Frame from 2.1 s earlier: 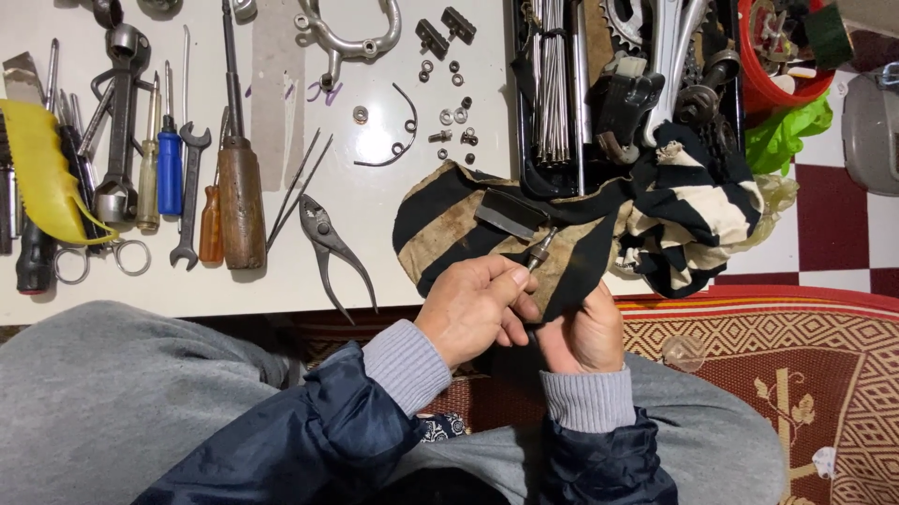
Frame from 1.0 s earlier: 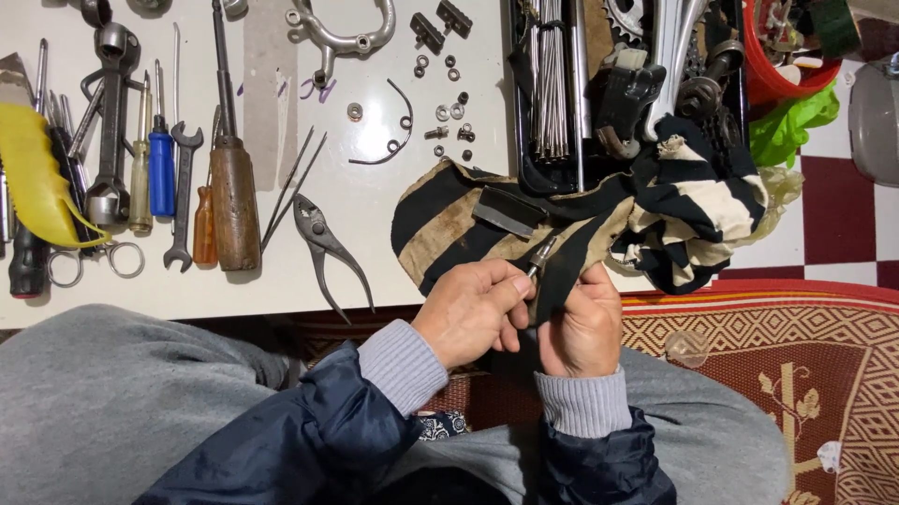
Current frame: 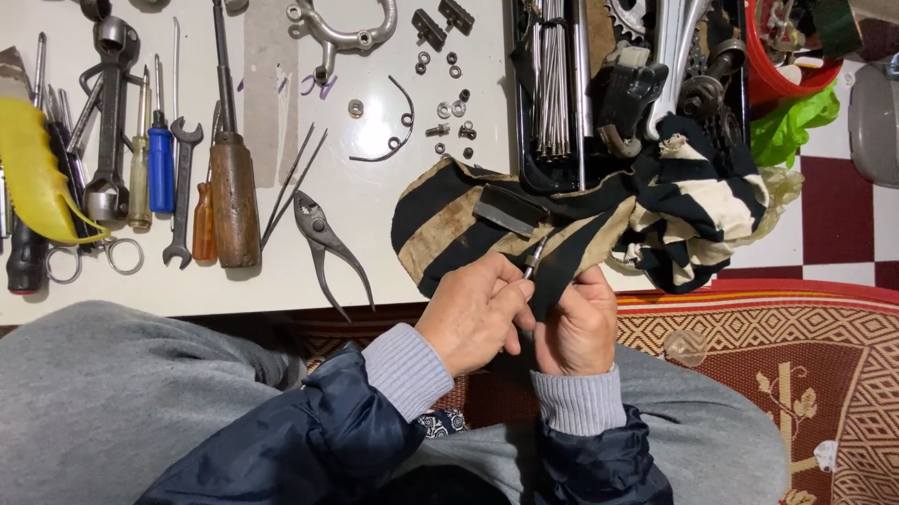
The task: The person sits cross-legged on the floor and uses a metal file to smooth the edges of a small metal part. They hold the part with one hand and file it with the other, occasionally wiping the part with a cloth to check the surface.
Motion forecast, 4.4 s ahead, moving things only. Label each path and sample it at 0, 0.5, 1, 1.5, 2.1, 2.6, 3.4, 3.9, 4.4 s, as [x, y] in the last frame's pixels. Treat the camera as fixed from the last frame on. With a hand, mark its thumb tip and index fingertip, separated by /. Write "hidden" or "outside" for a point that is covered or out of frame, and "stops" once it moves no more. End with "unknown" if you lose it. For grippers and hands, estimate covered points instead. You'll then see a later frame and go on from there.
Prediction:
small metal pivot bolt: [535, 257] [535, 255] [539, 257] [538, 254] [516, 251] [507, 249] [472, 236] [467, 237] [478, 220]
left hand: [522, 289]/[523, 297] [519, 285]/[526, 294] [519, 282]/[529, 287] [515, 277]/[528, 285] [496, 267]/[510, 267] [491, 271]/[510, 277] [469, 264]/[475, 262] [465, 262]/[469, 262] [467, 253]/[466, 248]
right hand: [546, 275]/[557, 265] [542, 278]/[555, 263] [544, 277]/[559, 263] [552, 271]/[562, 260] [572, 278]/[574, 259] [623, 292]/[641, 261] [529, 226]/[531, 219] [525, 222]/[532, 206] [521, 227]/[524, 194]

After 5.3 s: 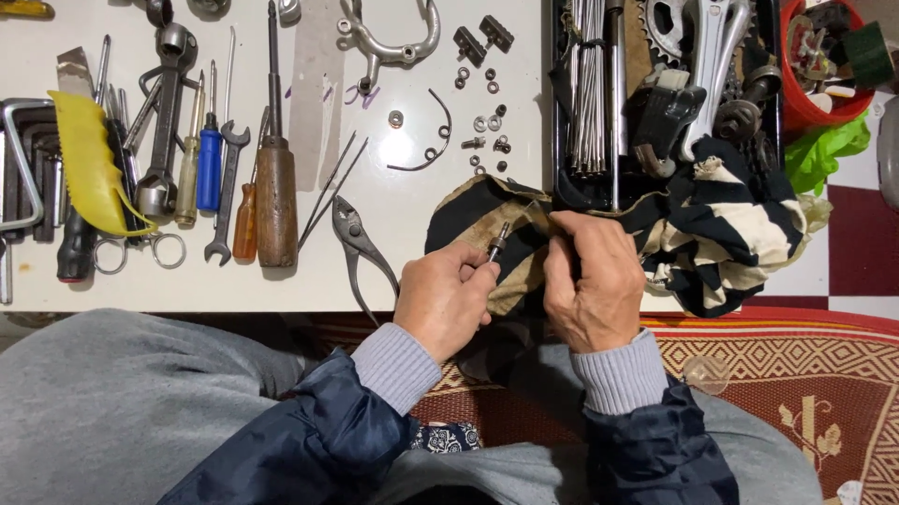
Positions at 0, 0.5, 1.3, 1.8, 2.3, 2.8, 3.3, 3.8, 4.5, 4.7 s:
small metal pivot bolt: [499, 243] [496, 249] [497, 257] [495, 259] [493, 263] [494, 260] [495, 258] [495, 255] [521, 263] [525, 275]
folded gray sandpaper: [559, 241] [522, 252] [516, 246] [508, 251] [507, 253] [509, 254] [507, 254] [511, 247] [567, 237] [560, 246]
right hand: [557, 236]/[547, 213] [515, 256]/[518, 236] [507, 259]/[513, 241] [508, 276]/[505, 246] [516, 279]/[500, 248] [509, 276]/[500, 239] [507, 280]/[498, 243] [514, 268]/[507, 233] [558, 264]/[554, 231] [550, 274]/[551, 251]

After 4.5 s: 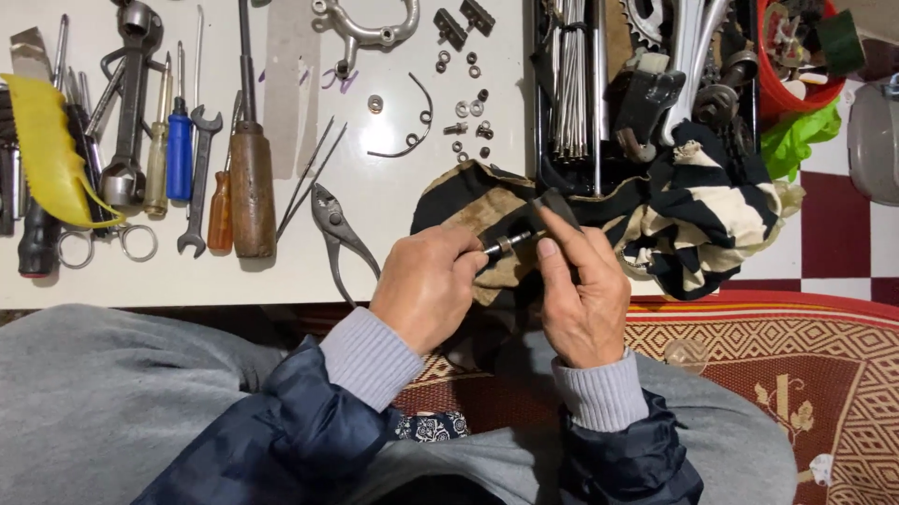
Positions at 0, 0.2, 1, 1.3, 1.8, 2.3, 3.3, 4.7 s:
folded gray sandpaper: [553, 215] [545, 225] [562, 246] [551, 254] [542, 258] [540, 261] [525, 262] [521, 257]
left hand: [480, 254]/[479, 250] [483, 251]/[480, 252] [530, 270]/[525, 272] [529, 264]/[520, 264] [513, 271]/[517, 270] [510, 269]/[509, 276] [485, 265]/[486, 269] [494, 273]/[495, 268]
right hand: [544, 243]/[540, 210] [536, 254]/[537, 232] [543, 262]/[561, 248] [536, 267]/[550, 256] [532, 280]/[537, 263] [534, 288]/[539, 269] [508, 280]/[508, 253] [518, 280]/[500, 247]

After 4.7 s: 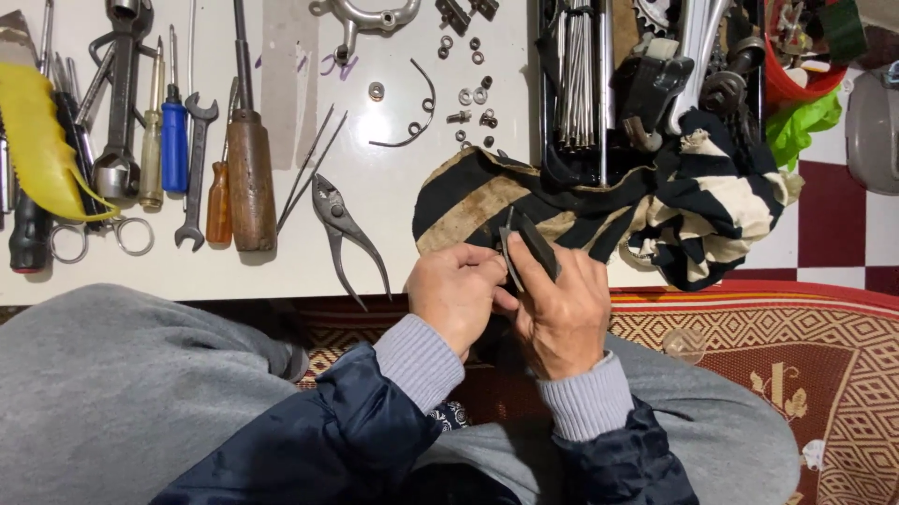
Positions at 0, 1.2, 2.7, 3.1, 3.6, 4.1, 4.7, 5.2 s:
folded gray sandpaper: [527, 245] [548, 237] [540, 226] [552, 222] [536, 230] [535, 222] [525, 225] [534, 229]
right hand: [524, 269]/[506, 236] [537, 248]/[534, 239] [509, 232]/[527, 226] [531, 231]/[547, 229] [516, 238]/[529, 233] [518, 228]/[528, 226] [514, 231]/[523, 227] [518, 235]/[529, 233]

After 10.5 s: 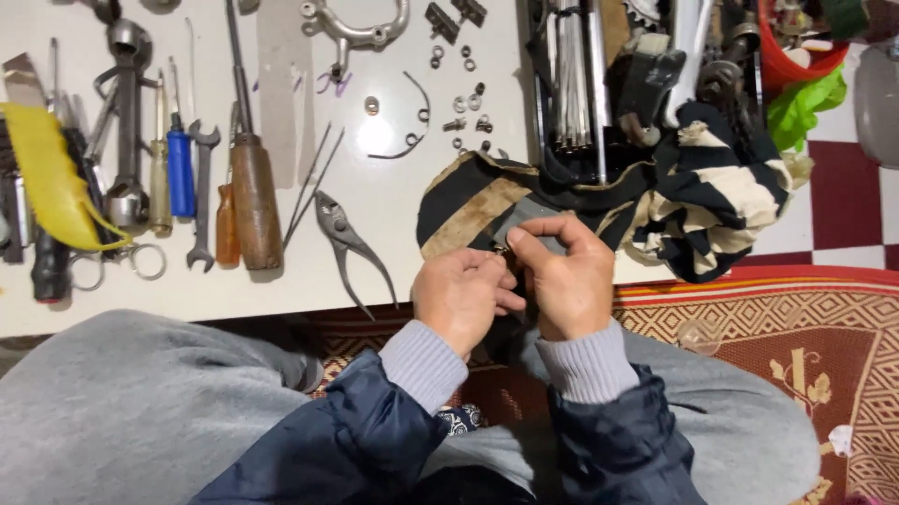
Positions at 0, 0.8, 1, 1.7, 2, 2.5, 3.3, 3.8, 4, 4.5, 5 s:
folded gray sandpaper: [528, 224] [533, 228] [529, 219] [529, 225] [526, 226] [525, 223] [533, 225] [525, 227] [532, 227] [529, 232] [517, 246]
right hand: [517, 233]/[525, 226] [518, 236]/[527, 230] [516, 225]/[525, 219] [514, 229]/[524, 223] [516, 230]/[522, 222] [510, 230]/[521, 217] [513, 233]/[539, 201] [508, 230]/[530, 201] [521, 230]/[541, 203] [514, 234]/[538, 207] [534, 252]/[525, 235]

